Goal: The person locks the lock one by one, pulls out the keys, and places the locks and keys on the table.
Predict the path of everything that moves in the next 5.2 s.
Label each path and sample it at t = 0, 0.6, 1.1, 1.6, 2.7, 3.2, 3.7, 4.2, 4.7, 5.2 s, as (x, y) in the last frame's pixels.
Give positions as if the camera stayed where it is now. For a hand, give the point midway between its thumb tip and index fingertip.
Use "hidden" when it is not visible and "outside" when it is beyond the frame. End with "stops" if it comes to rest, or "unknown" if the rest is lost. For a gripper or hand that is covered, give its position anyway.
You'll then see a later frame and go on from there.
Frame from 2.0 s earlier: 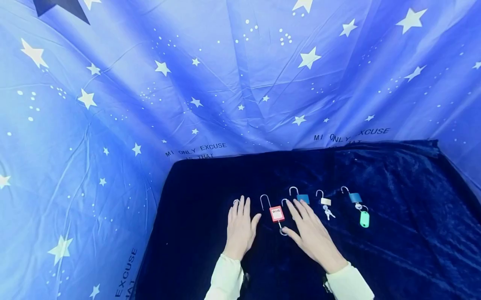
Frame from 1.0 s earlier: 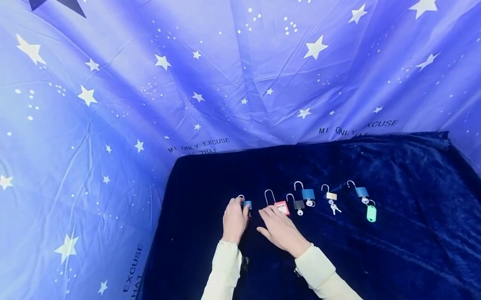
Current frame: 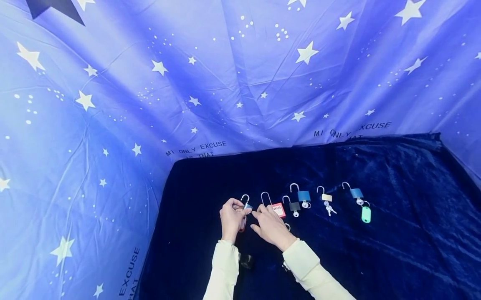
key with red tag: (243, 222) (247, 219) (250, 220) (250, 222) (254, 222) (256, 223) (255, 223) (260, 225) (260, 225) (256, 224)
left hand: (253, 208) (252, 205) (253, 205) (252, 203) (248, 195) stops
right hand: (258, 220) (257, 212) (257, 211) (256, 210) (257, 211) (258, 209) (256, 212) (257, 214) (255, 214) (252, 213)

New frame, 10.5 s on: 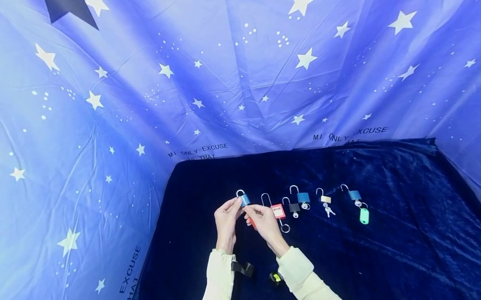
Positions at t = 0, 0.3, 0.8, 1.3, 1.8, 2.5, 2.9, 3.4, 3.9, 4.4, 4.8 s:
small blue padlock: (244, 199) (239, 197) (241, 198) (241, 199) (240, 198) (233, 196) (232, 196) (234, 198) (237, 199) (240, 203) (240, 204)
key with red tag: (251, 222) (245, 215) (245, 216) (244, 216) (243, 215) (240, 218) (240, 221) (240, 224) (241, 227) (243, 230) (244, 231)
left hand: (247, 199) (242, 197) (243, 198) (242, 198) (243, 197) (236, 195) (234, 196) (236, 197) (239, 198) (243, 202) (244, 203)
right hand: (250, 210) (251, 211) (248, 211) (247, 211) (248, 209) (245, 212) (244, 216) (244, 220) (246, 224) (247, 228) (248, 231)

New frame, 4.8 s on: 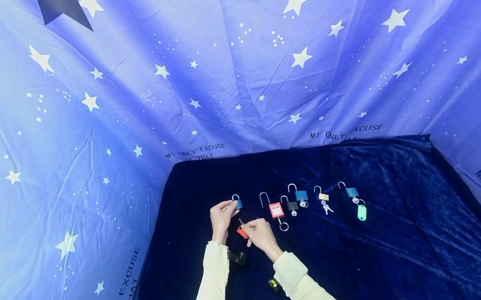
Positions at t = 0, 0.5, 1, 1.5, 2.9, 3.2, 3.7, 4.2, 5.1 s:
left hand: (242, 202) (241, 203) (241, 202) (242, 202) (241, 202) (240, 202) (239, 200) (246, 197) (259, 199)
right hand: (247, 230) (247, 231) (248, 234) (248, 234) (250, 234) (251, 234) (252, 232) (262, 217) (280, 209)

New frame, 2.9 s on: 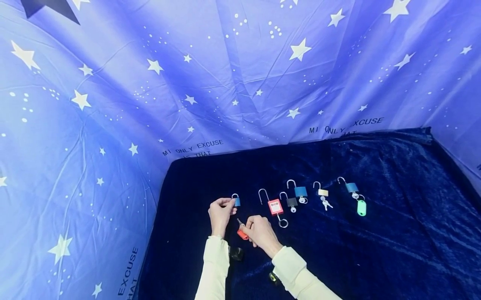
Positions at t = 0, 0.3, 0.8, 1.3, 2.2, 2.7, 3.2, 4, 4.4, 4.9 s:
left hand: (240, 200) (239, 199) (238, 197) (244, 194) (258, 196) (266, 201) (272, 204) stops
right hand: (250, 232) (250, 231) (251, 230) (261, 214) (279, 206) stops

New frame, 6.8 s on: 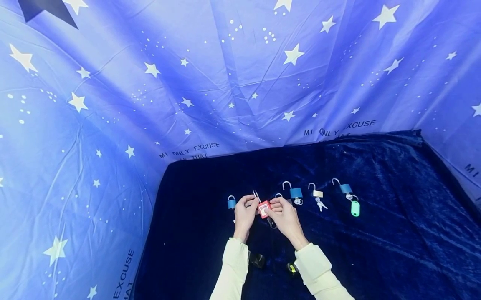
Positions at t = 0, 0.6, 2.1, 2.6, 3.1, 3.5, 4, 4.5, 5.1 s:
red padlock with white label: (265, 208) (263, 209) (260, 207) (261, 206) (262, 206) (261, 204) (261, 202) (262, 203) (260, 199)
key with metal ring: (271, 223) (271, 224) (263, 223) (265, 223) (265, 223) (265, 220) (264, 216) (265, 217) (264, 213)
left hand: (263, 198) (263, 197) (263, 187) (264, 190) (267, 192) (265, 191) (263, 189) (265, 190) (262, 186)

